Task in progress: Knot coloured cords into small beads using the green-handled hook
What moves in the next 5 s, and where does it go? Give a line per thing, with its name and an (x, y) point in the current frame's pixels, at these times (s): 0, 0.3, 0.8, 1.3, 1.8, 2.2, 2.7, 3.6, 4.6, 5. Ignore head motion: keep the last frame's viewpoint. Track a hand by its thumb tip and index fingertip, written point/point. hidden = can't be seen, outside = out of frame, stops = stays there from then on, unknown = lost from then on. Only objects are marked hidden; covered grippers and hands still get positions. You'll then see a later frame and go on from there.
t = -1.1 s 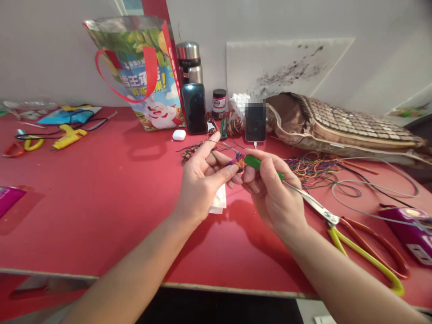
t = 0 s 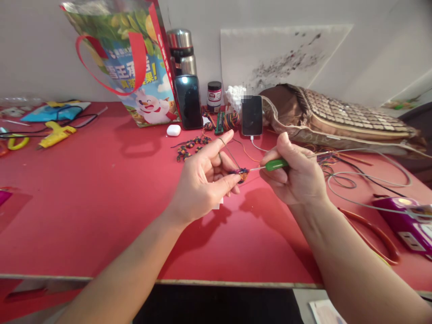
green-handled crochet hook: (281, 164) (280, 163) (272, 169) (270, 169) (279, 187) (267, 202) (276, 182) (274, 165) (257, 161) (262, 176)
multicoloured cord with knotted bead: (242, 175) (241, 172) (233, 168) (233, 167) (231, 166) (232, 163) (231, 165) (240, 169) (235, 159) (233, 160)
left hand: (245, 175)/(236, 131) (245, 174)/(236, 132) (239, 169)/(224, 133) (239, 167)/(218, 137) (232, 164)/(227, 145) (238, 159)/(221, 125) (237, 163)/(231, 125) (248, 167)/(241, 129) (239, 159)/(223, 122) (244, 162)/(212, 125)
right hand: (291, 121)/(268, 166) (288, 120)/(265, 161) (270, 139)/(256, 171) (268, 144)/(250, 172) (248, 174)/(237, 170) (235, 183)/(229, 169) (262, 165)/(245, 178) (287, 131)/(260, 159) (260, 141)/(246, 151) (246, 160)/(239, 158)

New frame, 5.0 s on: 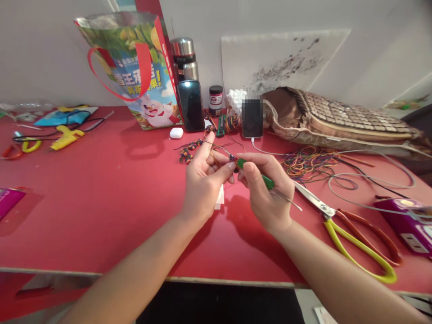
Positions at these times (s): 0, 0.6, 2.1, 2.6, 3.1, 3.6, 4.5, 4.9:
green-handled crochet hook: (261, 176) (255, 166) (275, 167) (263, 165) (252, 162) (246, 162) (250, 164) (251, 162)
multicoloured cord with knotted bead: (234, 161) (233, 164) (231, 172) (241, 167) (230, 162) (221, 157) (228, 160) (229, 159)
left hand: (244, 163)/(213, 127) (237, 161)/(216, 129) (233, 172)/(236, 138) (247, 168)/(237, 136) (232, 158)/(219, 132) (227, 154)/(213, 128) (236, 160)/(220, 129) (236, 160)/(219, 130)
right hand: (245, 161)/(238, 159) (256, 155)/(243, 157) (270, 145)/(263, 162) (266, 142)/(251, 157) (255, 146)/(242, 155) (249, 152)/(236, 150) (256, 147)/(239, 150) (255, 149)/(241, 150)

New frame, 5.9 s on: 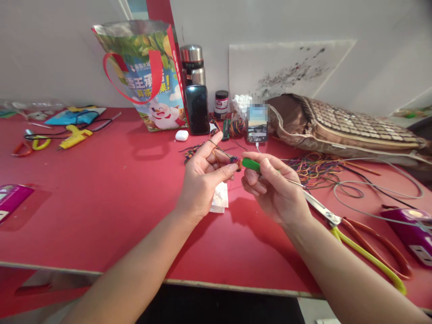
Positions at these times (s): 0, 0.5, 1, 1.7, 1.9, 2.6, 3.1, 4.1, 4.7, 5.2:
green-handled crochet hook: (257, 167) (257, 167) (256, 165) (266, 165) (268, 165) (280, 163) (283, 163) (266, 207) (269, 193) (255, 210)
multicoloured cord with knotted bead: (236, 163) (237, 165) (237, 162) (247, 174) (247, 175) (246, 178) (244, 177) (229, 165) (230, 168) (231, 164)
left hand: (241, 164)/(224, 132) (243, 165)/(224, 132) (244, 165)/(229, 136) (250, 177)/(243, 138) (249, 177)/(242, 138) (251, 180)/(243, 141) (249, 179)/(242, 141) (233, 165)/(227, 143) (236, 167)/(228, 140) (233, 165)/(227, 132)
right hand: (260, 159)/(247, 156) (259, 161)/(248, 155) (257, 159)/(248, 153) (272, 144)/(258, 161) (274, 143)/(259, 160) (286, 134)/(270, 161) (287, 136)/(275, 161) (243, 186)/(229, 171) (247, 184)/(233, 172) (238, 185)/(224, 169)

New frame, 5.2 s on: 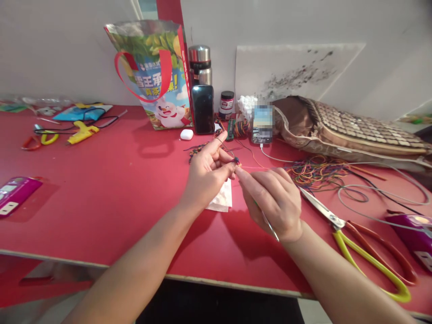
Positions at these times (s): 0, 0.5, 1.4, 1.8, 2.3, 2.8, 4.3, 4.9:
green-handled crochet hook: (261, 209) (272, 202) (289, 168) (281, 168) (294, 167) (298, 193) (270, 169) (274, 174)
multicoloured cord with knotted bead: (236, 163) (237, 164) (247, 185) (249, 190) (247, 177) (241, 170) (238, 167) (246, 171)
left hand: (239, 164)/(232, 131) (248, 160)/(240, 129) (248, 187)/(263, 187) (252, 191)/(275, 160) (251, 177)/(262, 146) (248, 171)/(253, 150) (241, 165)/(248, 134) (247, 166)/(256, 138)
right hand: (243, 184)/(231, 167) (250, 186)/(239, 172) (280, 154)/(281, 165) (277, 154)/(273, 168) (291, 153)/(288, 165) (271, 179)/(261, 182) (270, 162)/(261, 162) (269, 164)/(257, 165)

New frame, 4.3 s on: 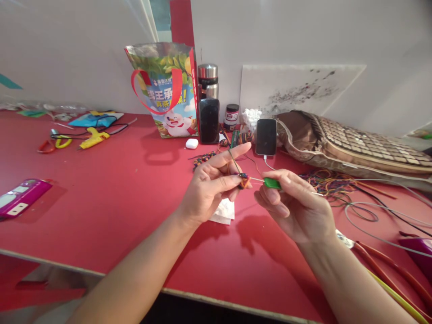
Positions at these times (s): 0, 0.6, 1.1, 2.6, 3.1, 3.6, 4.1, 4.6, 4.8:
green-handled crochet hook: (275, 184) (280, 190) (277, 191) (282, 187) (288, 187) (289, 188) (290, 190) (283, 189) (282, 186)
multicoloured cord with knotted bead: (244, 181) (252, 185) (252, 191) (251, 178) (250, 178) (249, 178) (250, 180) stops
left hand: (247, 179)/(254, 149) (252, 180)/(262, 153) (255, 188)/(267, 155) (253, 180)/(252, 156) (251, 178)/(251, 160) (251, 179)/(252, 164) (249, 180)/(254, 160) (251, 180)/(256, 157) (253, 179)/(256, 158)
right hand: (276, 178)/(267, 176) (275, 180)/(263, 180) (280, 184)/(265, 188) (274, 173)/(260, 176) (279, 175)/(266, 175) (276, 176)/(265, 176) (276, 177)/(265, 179) (278, 177)/(270, 180) (278, 174)/(269, 175)

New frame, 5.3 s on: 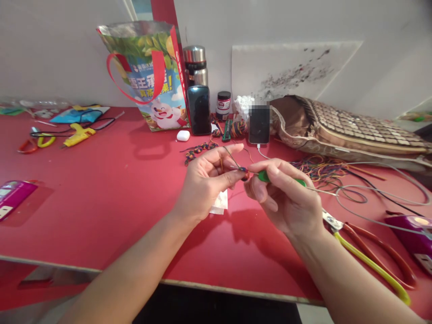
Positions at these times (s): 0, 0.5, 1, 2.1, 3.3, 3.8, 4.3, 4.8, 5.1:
green-handled crochet hook: (273, 178) (276, 169) (272, 164) (275, 127) (246, 104) (250, 103) (251, 98) (245, 101) (252, 97)
multicoloured cord with knotted bead: (244, 174) (248, 165) (246, 157) (251, 130) (226, 113) (230, 105) (230, 110) (226, 108) (233, 107)
left hand: (257, 174)/(246, 151) (257, 166)/(247, 146) (255, 153)/(248, 137) (253, 129)/(250, 114) (233, 99)/(225, 85) (234, 96)/(229, 85) (238, 93)/(224, 80) (235, 92)/(224, 77) (237, 92)/(213, 72)
right hand: (266, 165)/(253, 170) (269, 153)/(258, 156) (269, 150)/(252, 151) (275, 117)/(266, 126) (249, 83)/(241, 103) (254, 86)/(242, 101) (258, 75)/(245, 95) (250, 84)/(239, 97) (258, 76)/(247, 89)

